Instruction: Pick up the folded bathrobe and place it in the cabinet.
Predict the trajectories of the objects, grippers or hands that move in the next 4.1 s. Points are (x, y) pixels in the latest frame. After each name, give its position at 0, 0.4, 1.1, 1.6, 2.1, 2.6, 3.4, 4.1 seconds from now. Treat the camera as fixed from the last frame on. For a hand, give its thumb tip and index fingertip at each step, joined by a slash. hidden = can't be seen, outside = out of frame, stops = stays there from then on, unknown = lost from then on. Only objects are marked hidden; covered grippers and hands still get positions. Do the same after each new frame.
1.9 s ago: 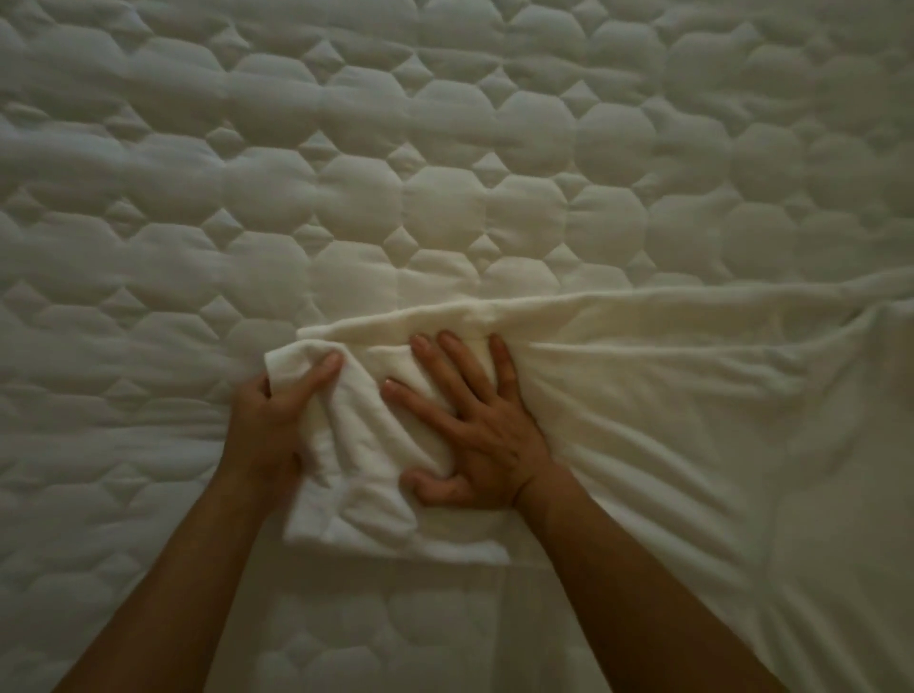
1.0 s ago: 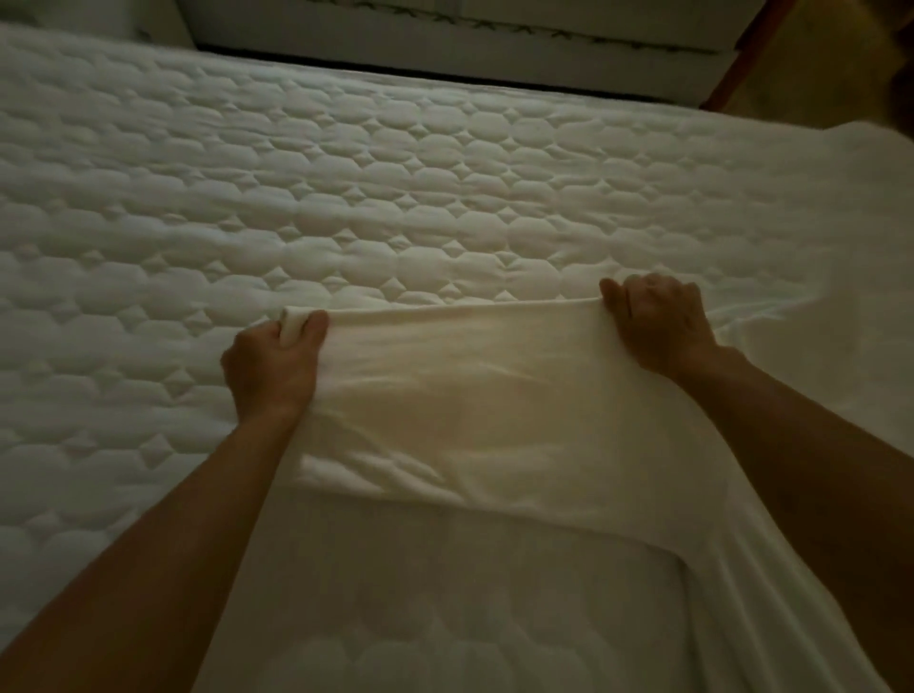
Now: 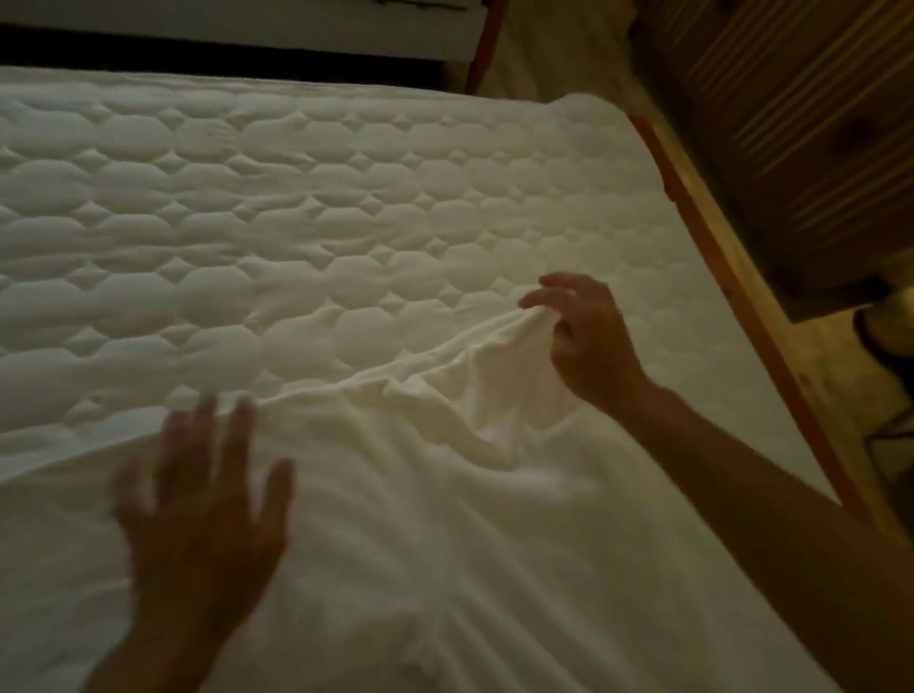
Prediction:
white bathrobe: (543, 557) (515, 573) (520, 580) (520, 580) (523, 586) (533, 602) (568, 631) outside
left hand: (351, 502)/(318, 447) (386, 421)/(365, 375) (379, 421)/(360, 375) (384, 418)/(359, 372) (286, 453)/(255, 394) (40, 569)/outside outside outside
right hand: (570, 325)/(528, 302) (574, 286)/(559, 298) (520, 284)/(527, 245) (508, 291)/(532, 250) (478, 338)/(506, 292) (480, 339)/(509, 292) outside outside

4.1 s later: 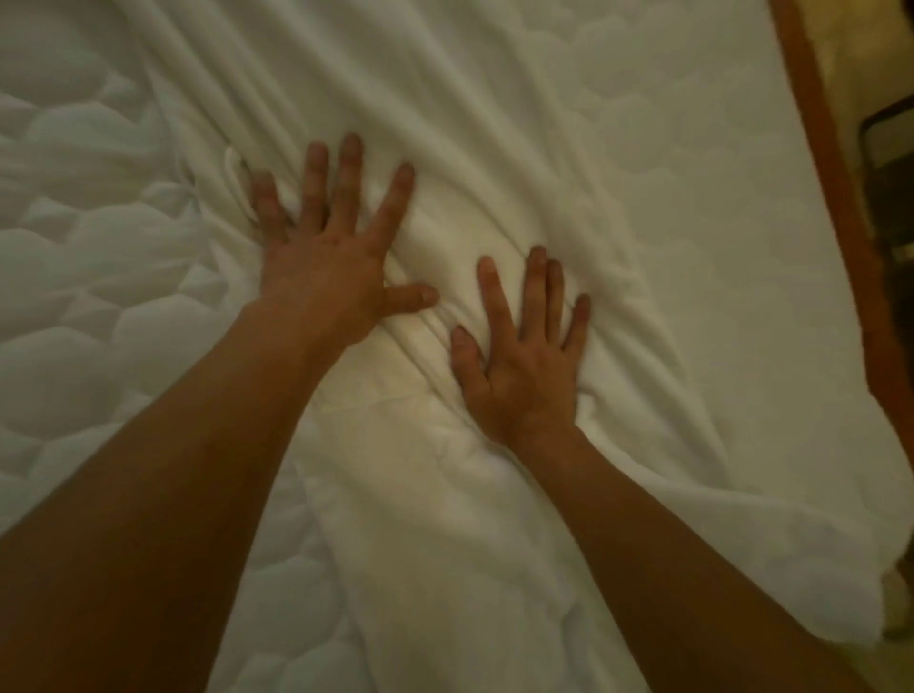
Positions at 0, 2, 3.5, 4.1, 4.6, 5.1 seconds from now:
white bathrobe: (443, 243) (498, 370) (489, 473) (472, 444) (526, 535) (569, 524)
left hand: (438, 280)/(402, 157) outside outside (499, 657)/(459, 599) outside outside
right hand: (461, 331)/(493, 264) outside outside (576, 591)/(574, 522) (750, 676)/(710, 640) (746, 681)/(749, 622)

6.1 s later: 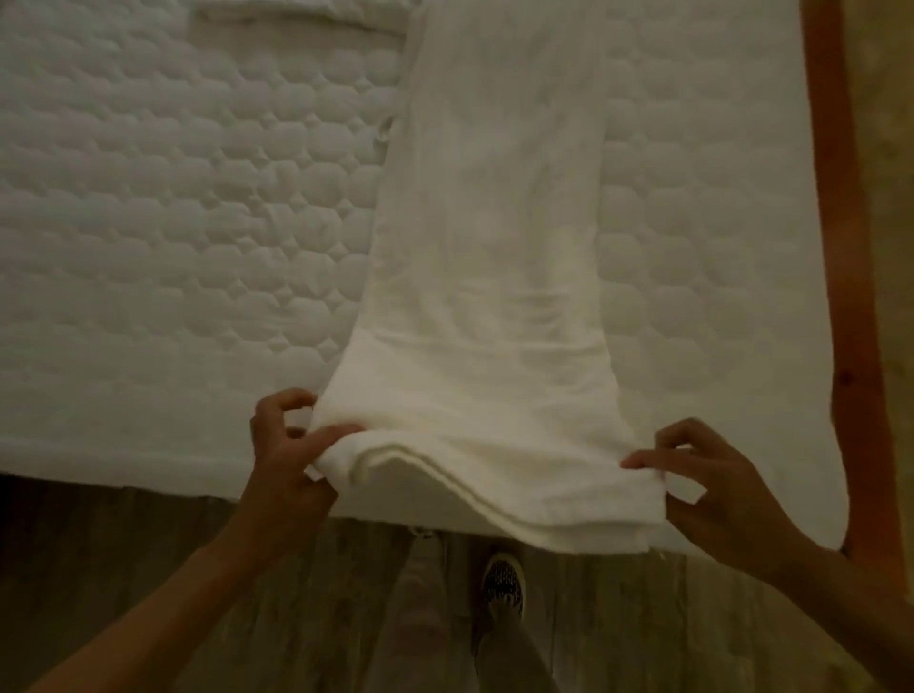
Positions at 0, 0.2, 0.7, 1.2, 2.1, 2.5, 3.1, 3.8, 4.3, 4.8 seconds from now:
white bathrobe: (493, 193) (482, 109) (488, 100) (491, 71) (496, 99) (500, 112) (498, 101) (502, 131) stops
left hand: (363, 466)/(363, 437) (362, 314)/(362, 297) (424, 134)/(402, 132) (462, 141)/(437, 96) (388, 79)/(380, 94) (390, 89)/(381, 102) (387, 223)/(379, 246) (458, 234)/(454, 202) (439, 132)/(423, 98) (437, 131)/(424, 104)
right hand: (642, 487)/(622, 453) (645, 327)/(643, 313) (598, 128)/(604, 165) (524, 126)/(558, 90) (578, 109)/(579, 112) (581, 88)/(597, 111) (541, 229)/(566, 205) (534, 238)/(556, 204) (515, 167)/(537, 124) (507, 165)/(531, 138)

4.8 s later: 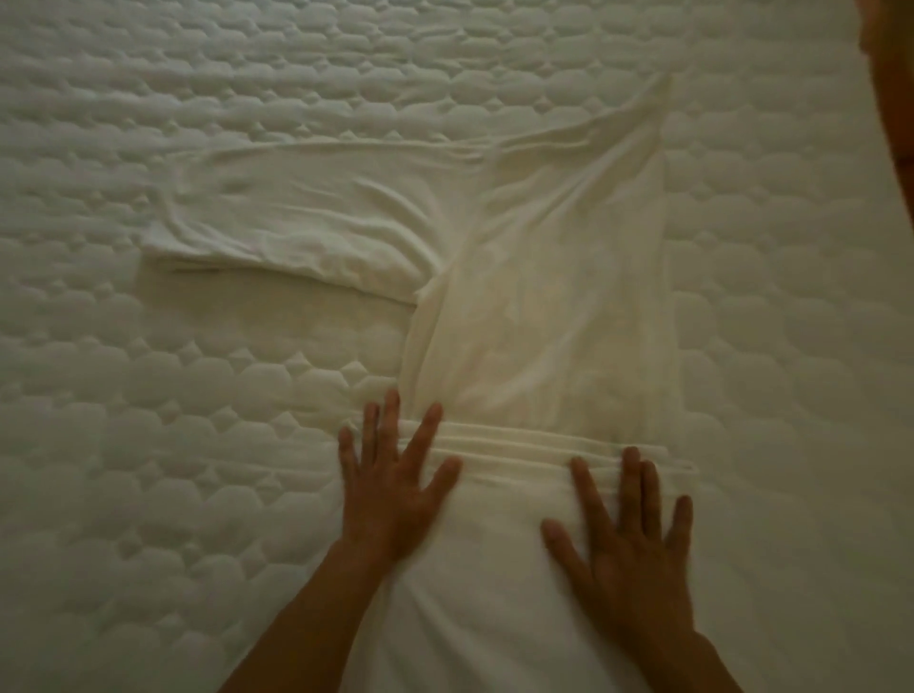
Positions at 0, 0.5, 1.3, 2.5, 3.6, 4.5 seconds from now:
white bathrobe: (536, 400) (514, 314) (516, 329) (521, 318) (527, 421) (543, 429)
left hand: (451, 459)/(434, 403) (208, 218)/(221, 239) (637, 87)/(610, 54) (489, 202)/(487, 158) (417, 543)/(376, 462) (445, 476)/(450, 427)
right hand: (553, 524)/(583, 463) (301, 288)/(320, 217) (558, 198)/(550, 207) (572, 215)/(603, 171) (579, 531)/(598, 466) (659, 533)/(647, 492)

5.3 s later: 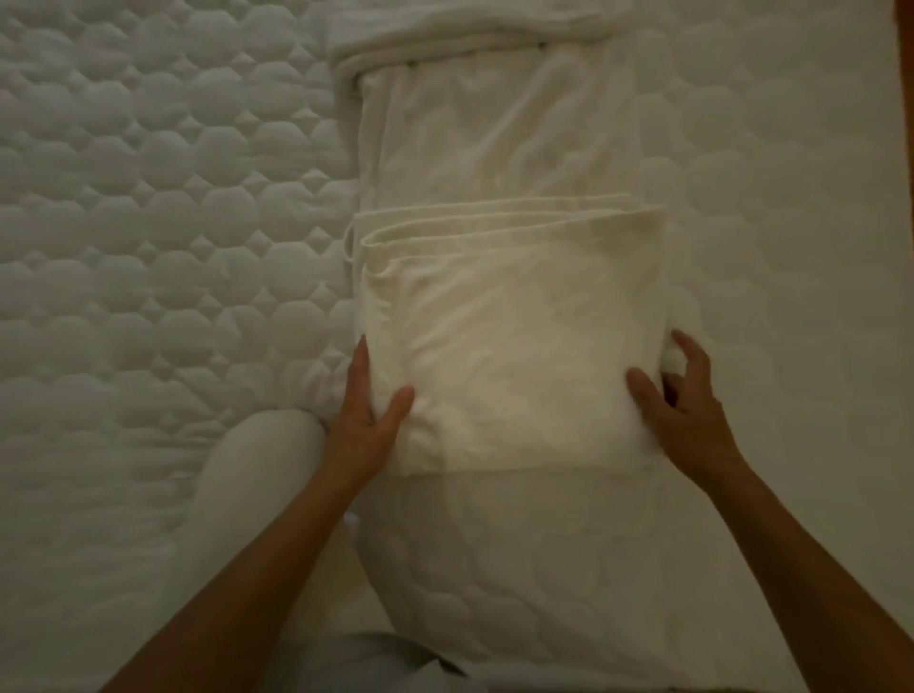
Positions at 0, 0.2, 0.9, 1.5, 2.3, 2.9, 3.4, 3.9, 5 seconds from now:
white bathrobe: (503, 207) (505, 203) outside outside outside stops
left hand: (411, 387)/(366, 333) (404, 402)/(405, 349) outside outside outside (304, 3)/outside (190, 299)/(165, 264) (130, 308)/(123, 261) unknown
right hand: (631, 370)/(666, 335) (610, 400)/(663, 346) outside outside outside outside (367, 246)/(400, 190) (244, 239)/(254, 164) outside

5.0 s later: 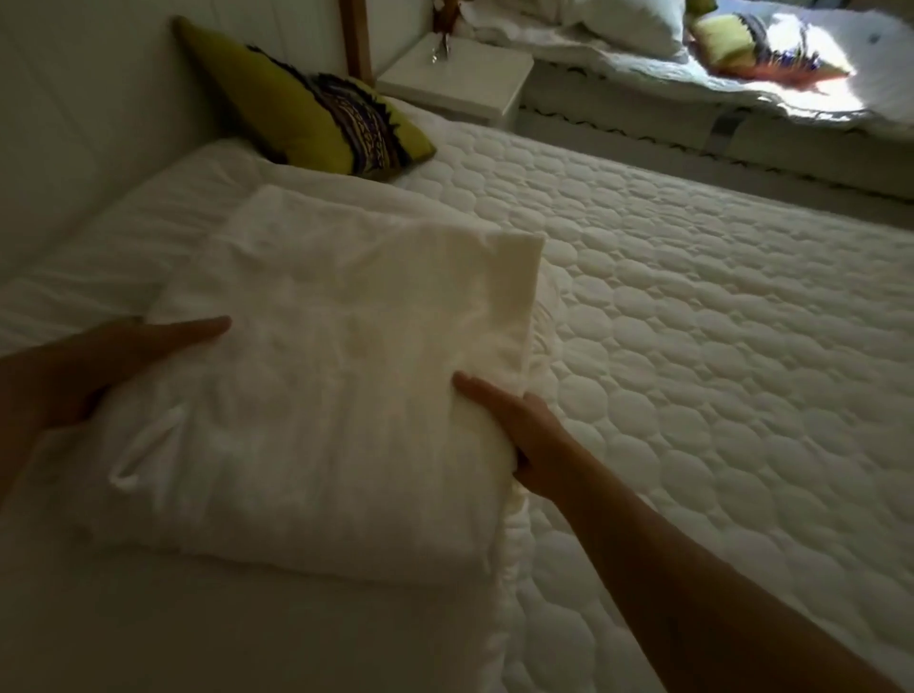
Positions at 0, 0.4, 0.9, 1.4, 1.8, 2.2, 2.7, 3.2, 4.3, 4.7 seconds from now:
white bathrobe: (321, 379) (399, 393) outside outside outside outside outside hidden hidden hidden
right hand: (448, 379)/(481, 389) (509, 394)/(499, 388) outside outside outside outside outside unknown

